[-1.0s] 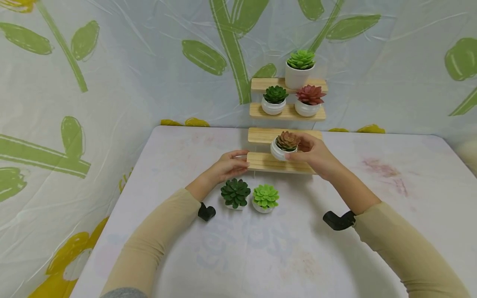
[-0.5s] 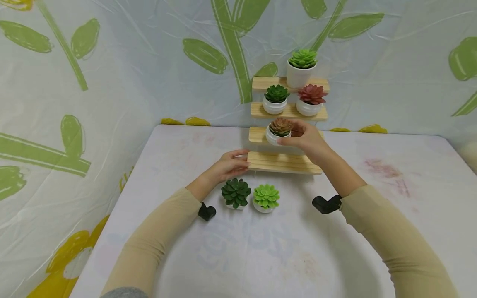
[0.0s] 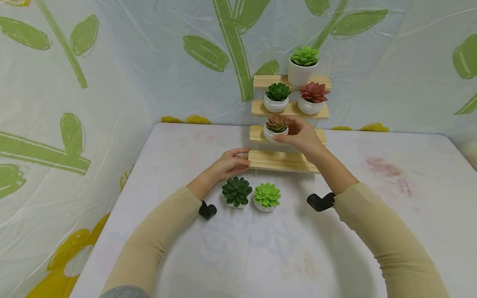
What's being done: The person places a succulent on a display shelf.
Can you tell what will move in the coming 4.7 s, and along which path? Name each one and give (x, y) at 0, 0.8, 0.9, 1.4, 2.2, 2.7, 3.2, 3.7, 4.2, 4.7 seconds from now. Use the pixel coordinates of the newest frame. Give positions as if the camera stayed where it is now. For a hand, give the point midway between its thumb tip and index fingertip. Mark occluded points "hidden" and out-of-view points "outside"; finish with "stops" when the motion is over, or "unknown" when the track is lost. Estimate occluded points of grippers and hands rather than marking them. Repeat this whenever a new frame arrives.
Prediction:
light green succulent in round white pot: (267, 197) (267, 197) (267, 197) (267, 197) (267, 197) (267, 197) (267, 197) (267, 197) (267, 196) (272, 189)
right hand: (286, 127) (285, 125) (286, 125) (293, 126) (302, 149) (295, 176) (284, 195) (274, 199) (273, 198) (279, 190)

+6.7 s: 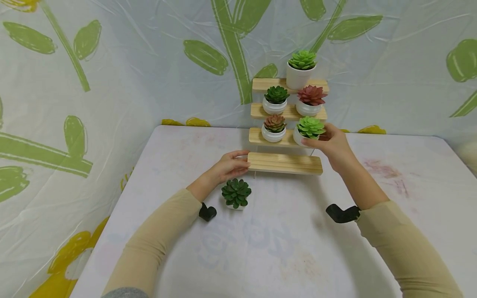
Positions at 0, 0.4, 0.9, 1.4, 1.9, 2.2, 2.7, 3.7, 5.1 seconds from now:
dark green succulent in square white pot: (236, 195) (236, 195) (236, 195) (236, 195) (236, 195) (236, 195) (236, 195) (236, 195) (249, 187)
right hand: (315, 132) (312, 131) (312, 130) (323, 130) (329, 145) (325, 159) (303, 178) (252, 195) (261, 190)

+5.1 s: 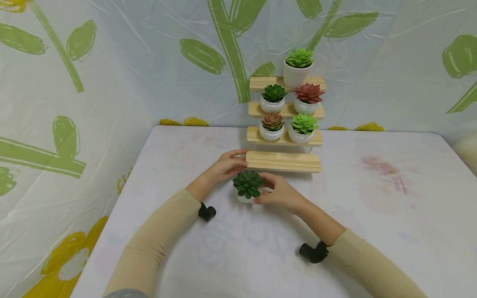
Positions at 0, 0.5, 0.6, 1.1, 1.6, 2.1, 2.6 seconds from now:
dark green succulent in square white pot: (247, 186) (255, 179) (257, 178) (271, 167) (280, 158) (283, 154) (285, 152)
right hand: (259, 189) (267, 184) (269, 183) (282, 172) (291, 162) (294, 159) (298, 155)

